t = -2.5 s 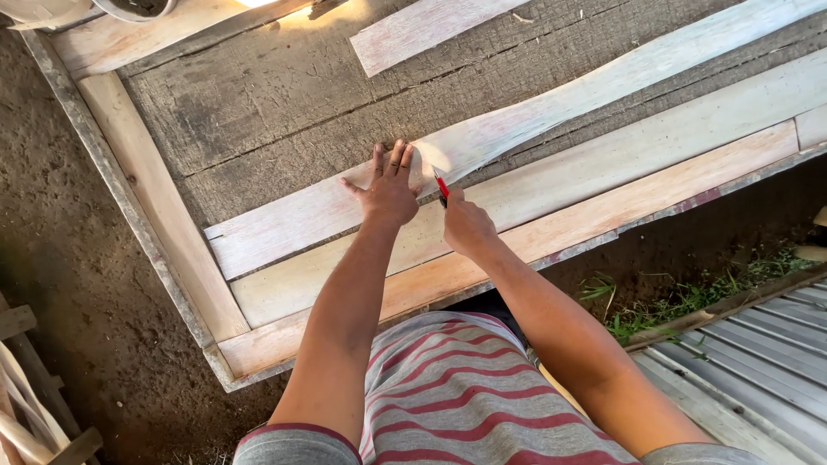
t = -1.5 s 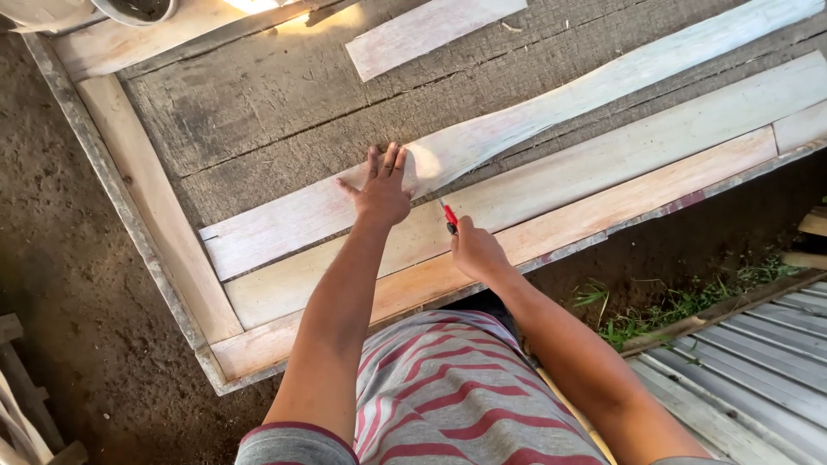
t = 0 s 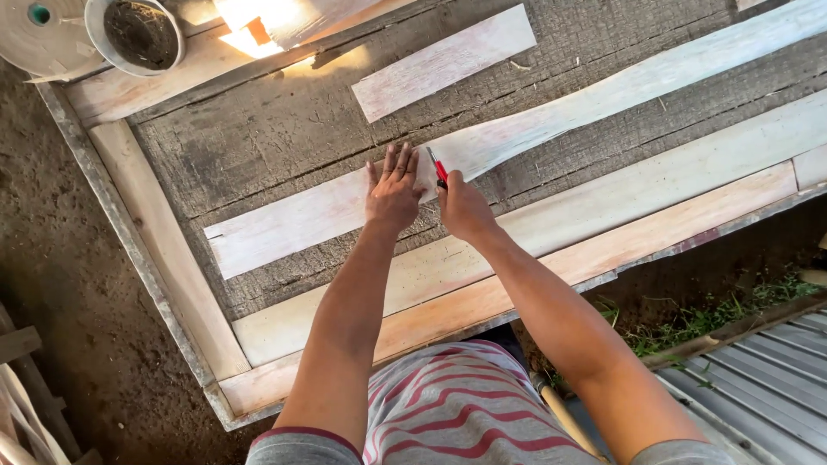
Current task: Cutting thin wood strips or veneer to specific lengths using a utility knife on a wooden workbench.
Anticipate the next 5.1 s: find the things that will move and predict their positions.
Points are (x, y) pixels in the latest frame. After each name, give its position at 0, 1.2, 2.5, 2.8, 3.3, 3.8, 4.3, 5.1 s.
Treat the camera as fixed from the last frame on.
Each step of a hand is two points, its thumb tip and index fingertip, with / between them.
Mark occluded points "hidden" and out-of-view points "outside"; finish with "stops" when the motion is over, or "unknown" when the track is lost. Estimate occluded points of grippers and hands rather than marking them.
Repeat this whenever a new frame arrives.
red utility knife: (439, 171) (434, 165) (438, 168) (436, 167) (435, 167) (441, 184) (453, 216) (443, 178)
right hand: (438, 188)/(446, 190) (428, 186)/(442, 185) (432, 187)/(446, 187) (430, 185)/(444, 185) (428, 186)/(442, 186) (436, 205)/(447, 208) (443, 235)/(458, 232) (439, 197)/(450, 199)

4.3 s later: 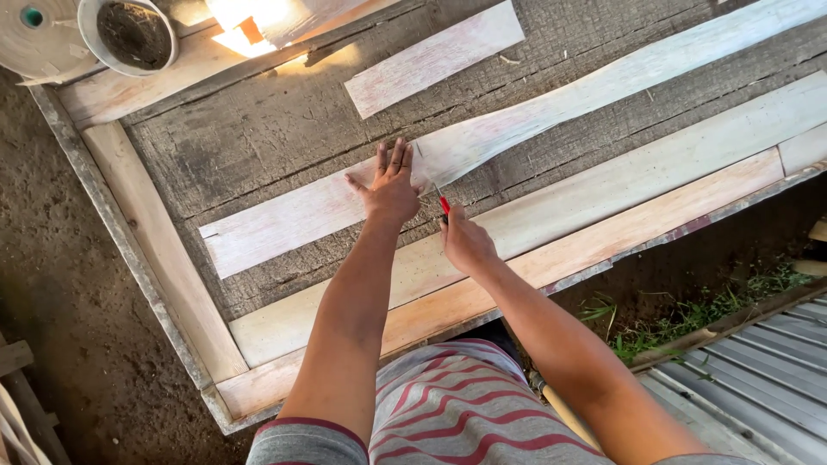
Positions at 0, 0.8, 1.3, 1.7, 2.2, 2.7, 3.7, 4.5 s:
red utility knife: (445, 205) (433, 168) (435, 184) (445, 206) (438, 186) (436, 182) (448, 211) (431, 167)
right hand: (435, 224)/(450, 222) (430, 186)/(441, 189) (431, 209)/(442, 209) (436, 223)/(451, 220) (434, 205)/(444, 207) (427, 202)/(441, 205) (441, 228)/(454, 224) (429, 185)/(440, 187)

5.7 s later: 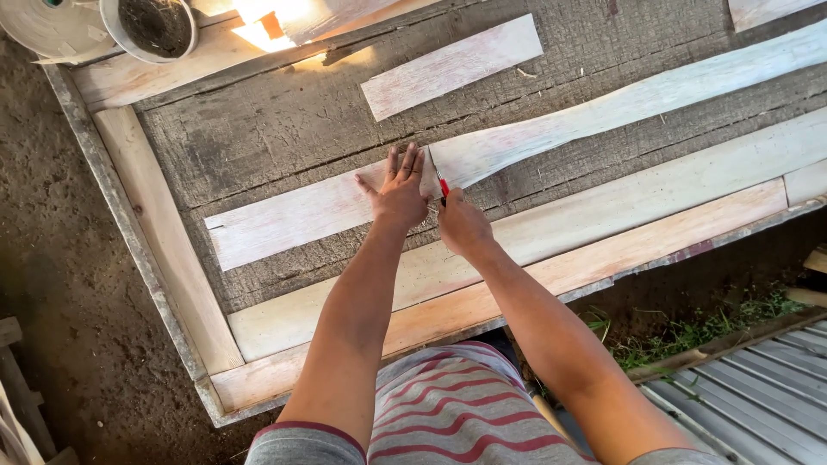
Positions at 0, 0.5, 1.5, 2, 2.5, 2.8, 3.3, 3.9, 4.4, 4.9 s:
red utility knife: (443, 189) (449, 203) (481, 224) (560, 166) (579, 140) (599, 141) (628, 91) (509, 151) (428, 176) (439, 159)
long pale veneer strip: (575, 120) (584, 120) (648, 103) (664, 95) (664, 85) (665, 80) (682, 24) (637, 38) stops
left hand: (427, 199)/(421, 154) (428, 201)/(422, 155) (433, 198)/(421, 153) (452, 190)/(429, 162) (469, 169)/(441, 153) (470, 168)/(442, 152) (497, 115)/(474, 97) (380, 197)/(353, 167) (354, 221)/(334, 189) (347, 229)/(323, 197)
right hand: (438, 209)/(448, 211) (442, 224)/(451, 224) (461, 248)/(476, 244) (545, 153)/(554, 158) (560, 129)/(573, 134) (579, 128)/(588, 134) (607, 80)/(617, 80) (487, 167)/(497, 158) (433, 191)/(434, 178) (423, 178)/(436, 170)

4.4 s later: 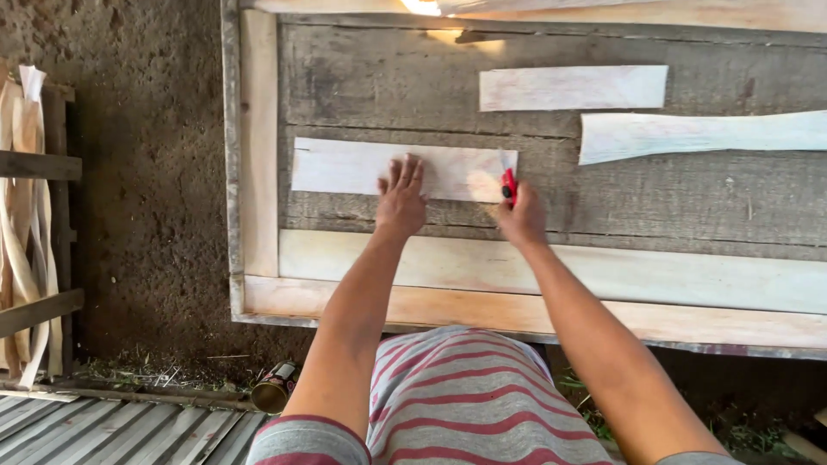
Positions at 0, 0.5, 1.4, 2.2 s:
red utility knife: (509, 185) (528, 174) (504, 226) (555, 196)
short veneer piece with split end: (404, 171) (403, 169) (396, 142) (411, 156)
left hand: (426, 198)/(420, 162) (418, 202)/(410, 165) (406, 180)/(406, 179) (393, 148)/(384, 113)
right hand: (508, 200)/(514, 189) (505, 184)/(521, 182) (478, 232)/(488, 224) (533, 191)/(540, 191)

